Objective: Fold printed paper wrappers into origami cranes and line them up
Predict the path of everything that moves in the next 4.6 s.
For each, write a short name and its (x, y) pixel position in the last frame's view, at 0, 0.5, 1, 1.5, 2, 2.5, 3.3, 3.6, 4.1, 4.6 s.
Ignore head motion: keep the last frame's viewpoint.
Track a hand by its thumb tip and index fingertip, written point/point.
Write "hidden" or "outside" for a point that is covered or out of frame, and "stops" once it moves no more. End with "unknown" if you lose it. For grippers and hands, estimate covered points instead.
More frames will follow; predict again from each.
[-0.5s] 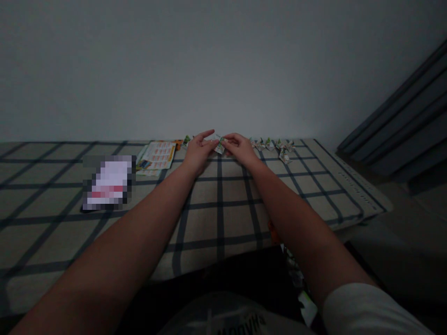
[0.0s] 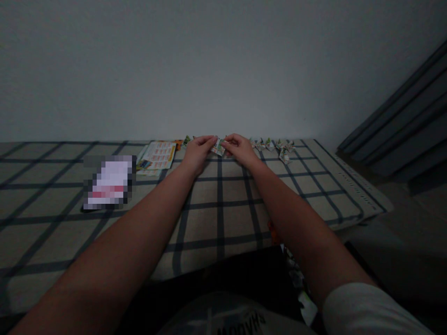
left hand: (218, 138)/(217, 139) (217, 136)/(215, 139) (219, 137)/(217, 139) (214, 133)/(215, 135) (220, 140)/(217, 136) (223, 142)/(220, 139) (224, 143)/(222, 144) (225, 144)/(222, 144) (219, 140)/(217, 143) (219, 138)/(217, 142)
right hand: (219, 143)/(224, 143) (218, 144)/(222, 144) (223, 136)/(226, 141) (223, 140)/(226, 139) (230, 142)/(222, 141) (222, 142)/(223, 143) stops

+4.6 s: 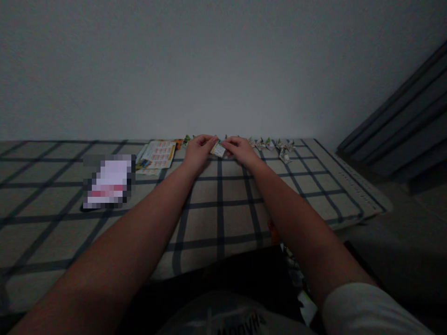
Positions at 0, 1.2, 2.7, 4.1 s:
right hand: (219, 142)/(224, 149) (224, 137)/(224, 138) (223, 148)/(219, 143) (218, 149)/(213, 146)

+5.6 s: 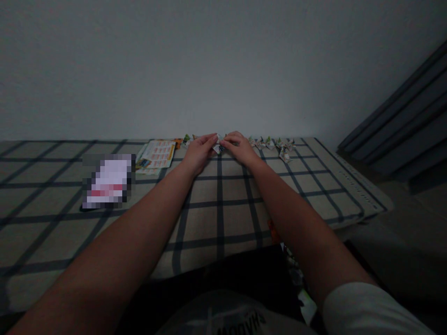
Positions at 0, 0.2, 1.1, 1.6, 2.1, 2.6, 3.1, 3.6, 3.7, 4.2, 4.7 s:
left hand: (219, 137)/(219, 137) (221, 139)/(221, 141) (219, 137)/(218, 137) (218, 137)/(216, 137) (216, 134)/(214, 135) (217, 135)/(216, 136) (216, 135)/(216, 136) (217, 135)/(216, 135) (217, 135)/(217, 137) (216, 138)/(216, 141) (221, 145)/(218, 148)
right hand: (219, 142)/(220, 145) (220, 140)/(221, 146) (221, 144)/(219, 146) (220, 144)/(221, 144) (220, 141)/(221, 140) (220, 143)/(222, 145) (219, 143)/(221, 144) (224, 137)/(227, 141) stops

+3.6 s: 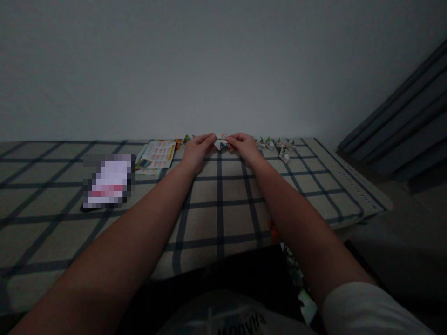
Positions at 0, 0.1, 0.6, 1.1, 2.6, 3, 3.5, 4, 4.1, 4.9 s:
left hand: (216, 135)/(216, 135) (216, 136)/(217, 137) (216, 138)/(216, 141) (221, 145)/(218, 149) (220, 139)/(218, 142) (221, 139)/(219, 144) (224, 143)/(222, 145) (221, 141)/(219, 144) (219, 138)/(217, 141) (218, 136)/(216, 138)

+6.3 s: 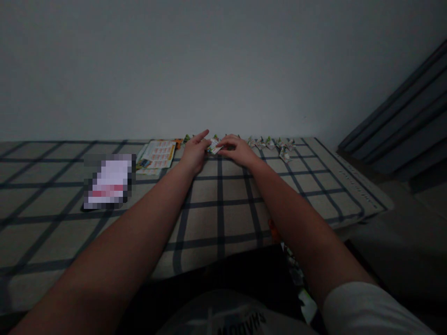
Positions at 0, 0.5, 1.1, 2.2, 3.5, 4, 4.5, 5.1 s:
folded printed paper: (214, 146) (217, 142) (219, 138) (224, 140) (221, 143) (221, 146) (221, 148) (220, 143)
left hand: (212, 142)/(209, 130) (216, 140)/(216, 129) (214, 133)/(216, 131) (222, 139)/(221, 141) (221, 142)/(219, 141) (221, 144)/(218, 143) (222, 144)/(218, 144) (219, 138)/(216, 141)
right hand: (218, 153)/(216, 149) (219, 145)/(221, 150) (223, 137)/(225, 142) (227, 133)/(225, 138) (221, 138)/(222, 143) (220, 141)/(222, 147) (220, 143)/(223, 149) (218, 145)/(220, 149)

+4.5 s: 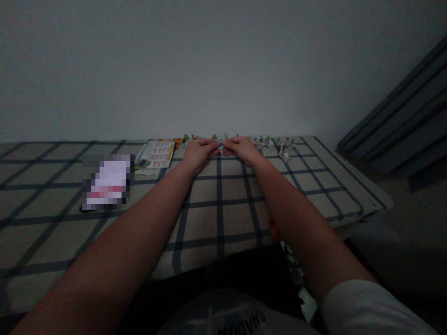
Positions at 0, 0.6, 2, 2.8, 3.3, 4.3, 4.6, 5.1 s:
left hand: (221, 144)/(217, 143) (218, 137)/(215, 141) (211, 135)/(210, 144) (217, 136)/(216, 142) (219, 138)/(217, 139) (222, 143)/(221, 138) (216, 143)/(216, 135) (221, 144)/(218, 135)
right hand: (219, 143)/(223, 149) (217, 145)/(220, 148) (216, 153)/(218, 156) (218, 143)/(222, 148) (220, 138)/(227, 143) (221, 140)/(222, 139) (224, 143)/(219, 140) (222, 142)/(218, 142)

